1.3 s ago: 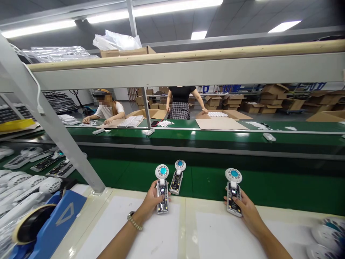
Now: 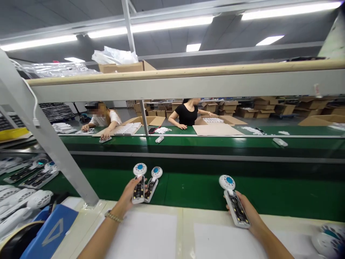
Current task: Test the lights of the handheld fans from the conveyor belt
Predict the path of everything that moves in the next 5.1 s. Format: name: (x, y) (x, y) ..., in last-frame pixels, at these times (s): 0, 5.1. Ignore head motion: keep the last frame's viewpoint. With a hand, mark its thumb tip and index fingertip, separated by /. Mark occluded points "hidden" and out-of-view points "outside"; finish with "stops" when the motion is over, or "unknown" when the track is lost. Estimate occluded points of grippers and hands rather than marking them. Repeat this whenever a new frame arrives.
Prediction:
white handheld fan: (139, 183) (118, 193)
white handheld fan: (234, 201) (154, 193)
left hand: (141, 178)/(142, 179) (164, 218)/(169, 213)

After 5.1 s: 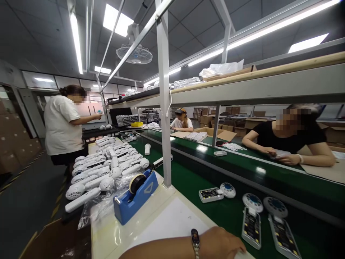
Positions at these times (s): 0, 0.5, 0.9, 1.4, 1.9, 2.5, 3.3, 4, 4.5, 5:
left hand: (238, 253)/(247, 254) (237, 245)/(246, 250) (238, 241)/(246, 249) (239, 243)/(246, 251) (242, 244)/(247, 249) (242, 244)/(249, 251) (242, 243)/(248, 251) outside/(268, 250) outside/(273, 257) outside/(272, 258)

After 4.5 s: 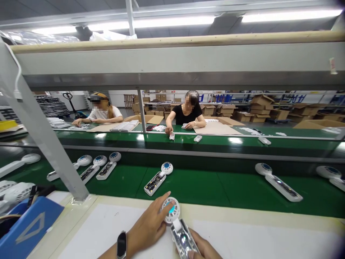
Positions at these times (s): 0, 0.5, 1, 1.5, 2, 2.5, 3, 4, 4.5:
white handheld fan: (180, 230) (181, 228) (192, 203) (196, 192) (196, 191) (184, 180) (119, 175) stops
white handheld fan: (278, 183) (278, 183) (278, 183) (278, 183) (278, 183) (278, 183) (212, 176) (175, 225) (175, 227)
left hand: (161, 218)/(174, 202) (162, 219)/(174, 202) (162, 212)/(162, 188) (162, 213)/(167, 192) (162, 212)/(168, 193) (161, 213)/(169, 194) (161, 213)/(169, 201) (163, 212)/(163, 195) (162, 211)/(166, 198)
right hand: (189, 252)/(177, 226) (189, 252)/(177, 225) (188, 207)/(185, 206) (193, 194)/(189, 194) (193, 194)/(188, 195) (189, 183)/(187, 178) (214, 180)/(218, 179) (177, 225)/(171, 219) (179, 226)/(171, 220)

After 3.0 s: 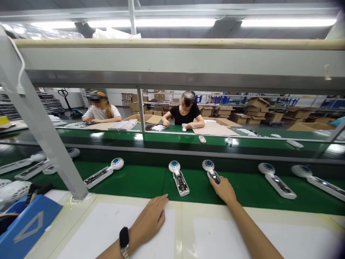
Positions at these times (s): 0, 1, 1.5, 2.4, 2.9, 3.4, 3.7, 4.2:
white handheld fan: (213, 174) (181, 219) (182, 220) (182, 221) (182, 221) (182, 222) (184, 209) (217, 176)
left hand: (162, 211)/(170, 199) (164, 209)/(165, 192) (164, 209)/(168, 195) (164, 209)/(169, 196) (164, 209)/(169, 196) (163, 209)/(169, 195) (163, 205)/(162, 186) (163, 206)/(166, 192)
right hand: (213, 178)/(217, 178) (179, 222)/(172, 216) (181, 223)/(172, 218) (185, 231)/(173, 216) (184, 231)/(173, 217) (185, 231)/(173, 217) (189, 215)/(180, 203) (218, 181)/(216, 178)

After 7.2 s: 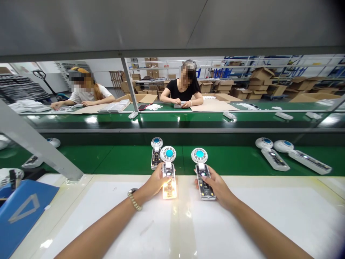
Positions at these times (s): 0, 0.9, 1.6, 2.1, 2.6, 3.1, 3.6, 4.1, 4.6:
white handheld fan: (169, 173) (172, 173) (167, 153) (167, 142) (168, 141) (164, 143) (145, 154) (36, 117) (36, 117)
white handheld fan: (203, 174) (204, 173) (205, 162) (203, 156) (205, 157) (209, 155) (266, 156) (288, 130) (288, 130)
white handheld fan: (272, 155) (272, 155) (272, 155) (272, 155) (272, 155) (272, 155) (272, 155) (272, 155) (180, 161)
white handheld fan: (302, 158) (302, 158) (302, 158) (302, 158) (302, 158) (302, 158) (302, 158) (302, 158) (221, 157)
left hand: (174, 176)/(171, 166) (174, 182)/(171, 168) (172, 182)/(171, 167) (170, 181)/(170, 165) (171, 181)/(171, 165) (170, 181)/(171, 165) (150, 147)/(155, 162) (181, 148)/(174, 143) (188, 163)/(182, 157)
right hand: (201, 174)/(199, 167) (202, 180)/(200, 166) (203, 179)/(200, 165) (202, 179)/(200, 165) (202, 178)/(201, 164) (204, 177)/(199, 164) (241, 148)/(232, 163) (229, 148)/(230, 144) (202, 157)/(200, 158)

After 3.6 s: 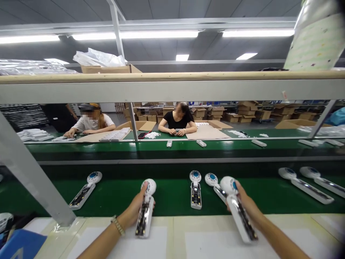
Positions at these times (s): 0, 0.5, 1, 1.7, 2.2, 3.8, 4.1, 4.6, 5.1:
white handheld fan: (146, 209) (78, 189) stops
white handheld fan: (238, 209) (249, 188) stops
white handheld fan: (196, 190) (196, 190) (179, 208) (171, 211) (172, 212) (174, 213) (174, 213) (175, 214) (176, 197)
white handheld fan: (217, 187) (217, 187) (205, 210) (192, 212) (193, 211) (192, 213) (192, 213) (193, 213) (188, 192)
left hand: (149, 185)/(153, 201) (178, 184)/(172, 178) (184, 202)/(179, 195) (177, 217)/(175, 203) (178, 217)/(177, 203) (180, 223)/(178, 203) (180, 224)/(178, 203) (179, 221)/(179, 205) (180, 182)/(176, 180)
right hand: (233, 186)/(227, 202) (224, 183)/(225, 178) (198, 196)/(196, 196) (192, 210)/(192, 200) (194, 211)/(192, 199) (192, 219)/(190, 199) (192, 219)/(191, 199) (194, 218)/(192, 200) (190, 182)/(187, 186)

